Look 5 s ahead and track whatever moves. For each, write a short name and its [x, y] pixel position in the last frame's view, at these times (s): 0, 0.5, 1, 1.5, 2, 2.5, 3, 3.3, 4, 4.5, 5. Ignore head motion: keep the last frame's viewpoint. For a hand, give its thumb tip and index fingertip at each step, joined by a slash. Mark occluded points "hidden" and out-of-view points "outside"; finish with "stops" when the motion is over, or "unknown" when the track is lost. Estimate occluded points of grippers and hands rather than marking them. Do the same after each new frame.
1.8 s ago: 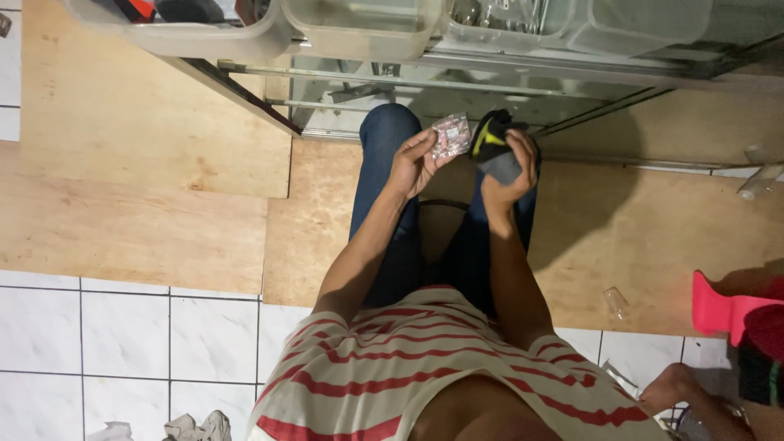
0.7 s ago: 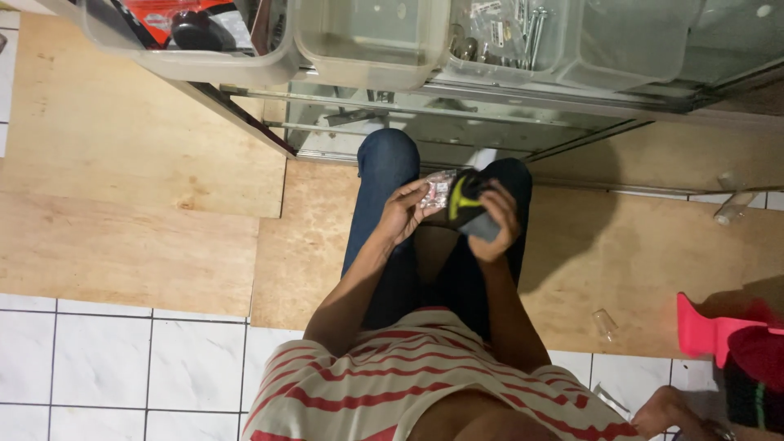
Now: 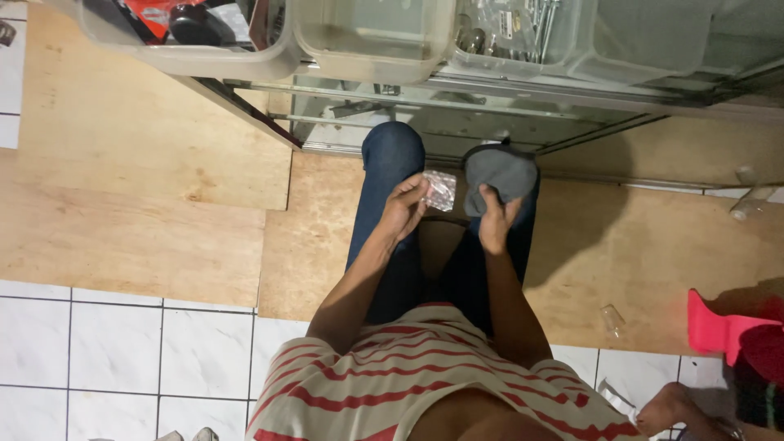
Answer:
gray and yellow cloth: [497, 175] [438, 167] [410, 164] [473, 186] [472, 167] [459, 151] [466, 148] [489, 188] [497, 213] [485, 205] [478, 192]
small clear packet with pinkish contents: [439, 190] [443, 187] [482, 157] [486, 154] [490, 152] [494, 151] [501, 149] [482, 146] [496, 160] [518, 165] [515, 187]
left hand: [425, 183]/[437, 181] [432, 182]/[438, 177] [417, 178]/[364, 149] [456, 204]/[450, 186] [445, 184]/[464, 146] [437, 164]/[460, 147] [447, 163]/[469, 147] [461, 186]/[485, 180] [466, 213]/[487, 200] [454, 207]/[476, 192] [453, 200]/[474, 181]
right hand: [482, 188]/[502, 171] [455, 195]/[469, 179] [481, 159]/[480, 148] [480, 162]/[474, 148] [498, 154]/[492, 137] [492, 163]/[492, 152] [504, 161]/[498, 140] [501, 163]/[490, 149] [517, 178]/[512, 164] [528, 186]/[518, 164] [525, 191]/[515, 167]

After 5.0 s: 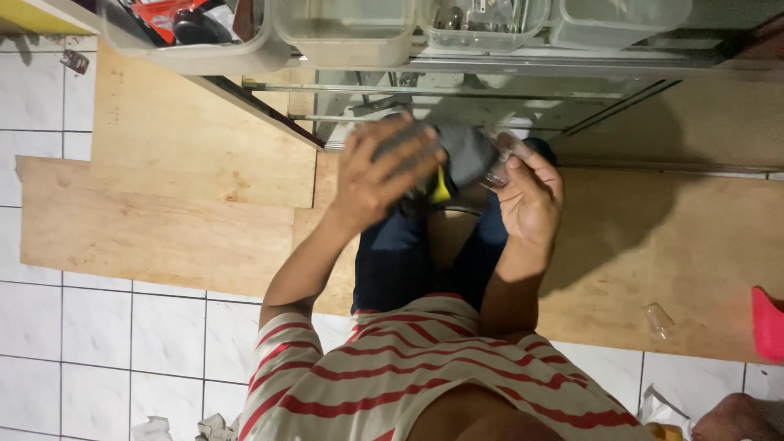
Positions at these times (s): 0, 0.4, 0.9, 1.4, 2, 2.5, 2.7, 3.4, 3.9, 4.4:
gray and yellow cloth: [447, 159] [448, 152] [480, 195] [491, 217] [492, 228] [449, 149] [483, 215] [471, 193] [443, 146] [468, 185]
small clear packet with pinkish contents: [502, 159] [489, 179] [479, 148] [491, 152] [488, 157] [505, 170] [493, 150] [497, 145] [499, 165] hidden
left hand: [425, 170]/[440, 148] [428, 166]/[455, 150] [456, 200]/[484, 192] [466, 218]/[490, 211] [458, 224]/[487, 216] [426, 164]/[453, 146] [454, 210]/[475, 201] [442, 194]/[464, 184] [425, 161]/[448, 145] [443, 192]/[467, 183]
right hand: [512, 162]/[502, 138] [507, 172]/[495, 149] [529, 190]/[505, 160] [518, 176]/[505, 151] [510, 171]/[499, 151] [515, 174]/[507, 154] [512, 170]/[502, 146] [513, 167]/[506, 145] [511, 170]/[503, 150] [504, 179]/[489, 156]

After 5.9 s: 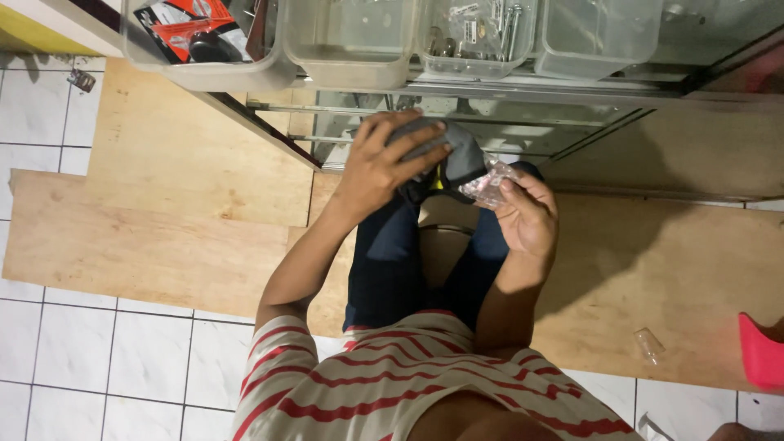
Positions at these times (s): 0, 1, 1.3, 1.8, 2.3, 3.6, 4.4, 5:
gray and yellow cloth: [443, 154] [485, 244] [471, 199] [495, 238] [475, 198] [468, 202] [492, 232] [492, 237]
small clear packet with pinkish contents: [490, 183] [485, 170] [489, 167] [491, 171] [514, 167] [502, 164] [489, 170] [491, 170]
left hand: [429, 170]/[452, 153] [465, 255]/[487, 250] [448, 210]/[473, 199] [474, 245]/[495, 241] [447, 200]/[471, 187] [441, 199]/[460, 192] [467, 235]/[487, 231] [466, 233]/[486, 226]
right hand: [508, 183]/[495, 166] [507, 182]/[489, 159] [514, 197]/[498, 176] [517, 181]/[511, 168] [523, 182]/[513, 164] [515, 181]/[507, 165] [511, 179]/[497, 170] [521, 186]/[507, 170]

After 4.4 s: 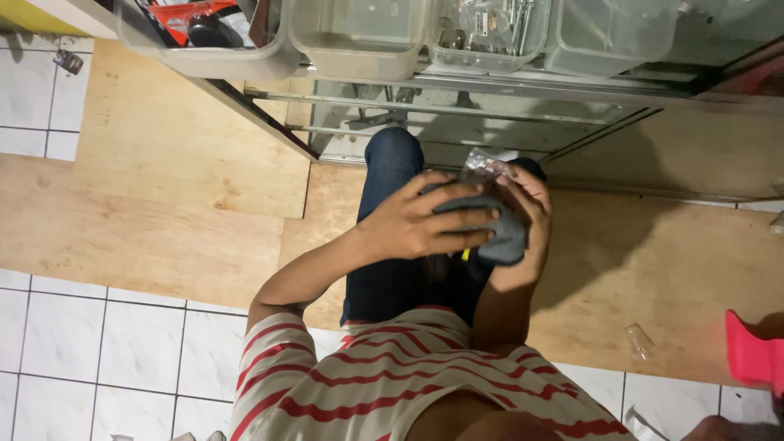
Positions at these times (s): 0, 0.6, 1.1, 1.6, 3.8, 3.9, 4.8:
gray and yellow cloth: [490, 229] [490, 234] [460, 180] [449, 164] [484, 124] [485, 122] [478, 125]
small clear packet with pinkish contents: [485, 167] [487, 167] [486, 184] [486, 199] hidden hidden hidden
left hand: [465, 232]/[485, 228] [464, 230]/[485, 224] [439, 186]/[465, 172] [433, 179]/[457, 162] [458, 133]/[475, 110] [462, 131]/[474, 110] [450, 141]/[468, 113]
right hand: [507, 176]/[493, 167] [516, 184]/[503, 168] [512, 189]/[500, 169] [505, 195]/[495, 196] unknown

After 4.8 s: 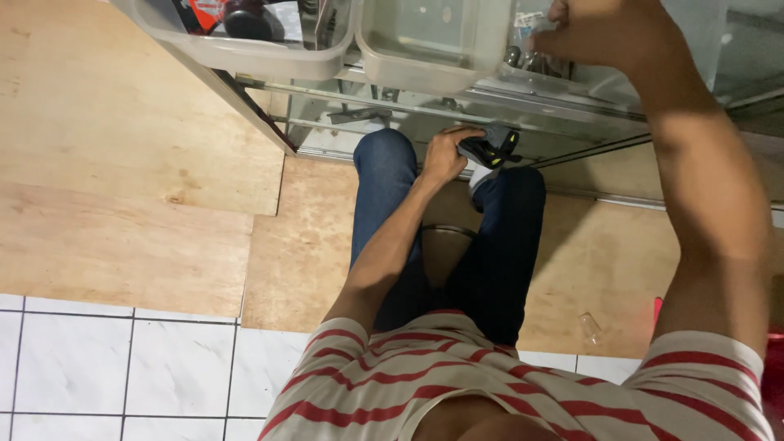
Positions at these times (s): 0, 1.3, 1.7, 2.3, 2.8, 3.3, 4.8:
gray and yellow cloth: [490, 145] [560, 265] [536, 252] [531, 254] [538, 254] [549, 270] [538, 244]
small clear packet with yellow and metal parts: hidden [546, 203] [562, 208] [547, 214] [531, 211] hidden hidden
left hand: [459, 156]/[482, 132] [525, 269]/[563, 264] [508, 251]/[537, 238] [511, 258]/[534, 247] [511, 263]/[541, 252] [521, 285]/[543, 278] [514, 253]/[542, 246]
right hand: [536, 40]/[559, 28] [566, 216]/[550, 198] [571, 214]/[562, 197] [557, 218]/[547, 201] [542, 223]/[534, 210] [542, 237]/[526, 217] [534, 230]/[527, 210]

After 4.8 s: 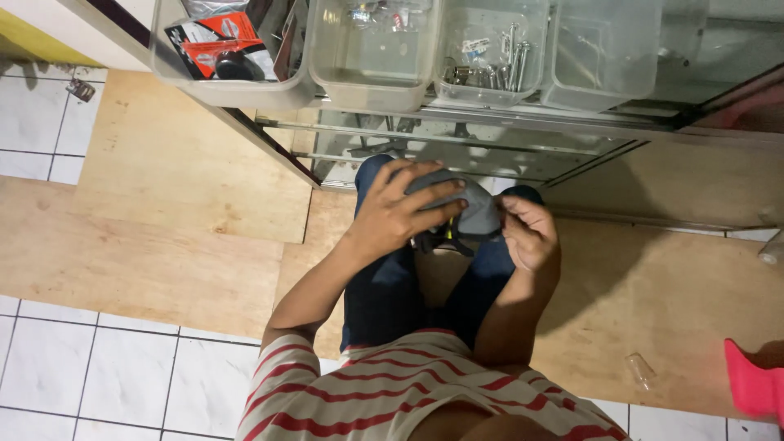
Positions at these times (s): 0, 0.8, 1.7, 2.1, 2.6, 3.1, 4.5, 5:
gray and yellow cloth: [458, 207] [440, 200] [484, 258] [439, 203] [449, 212] [472, 232] [440, 192] [467, 230]
small clear packet with yellow and metal parts: hidden [493, 204] [478, 194] [498, 209] [492, 207] [478, 194] [493, 214] [481, 194]
left hand: [439, 218]/[460, 208] [421, 210]/[441, 195] [460, 267]/[483, 261] [424, 215]/[449, 199] [432, 226]/[454, 214] [452, 237]/[473, 231] [429, 204]/[447, 193] [450, 237]/[468, 232]
right hand: [506, 220]/[499, 201] [507, 206]/[503, 194] [494, 204]/[485, 194] [517, 212]/[506, 200] [508, 212]/[500, 198] [501, 212]/[493, 199] [514, 216]/[509, 202] [499, 212]/[495, 201]

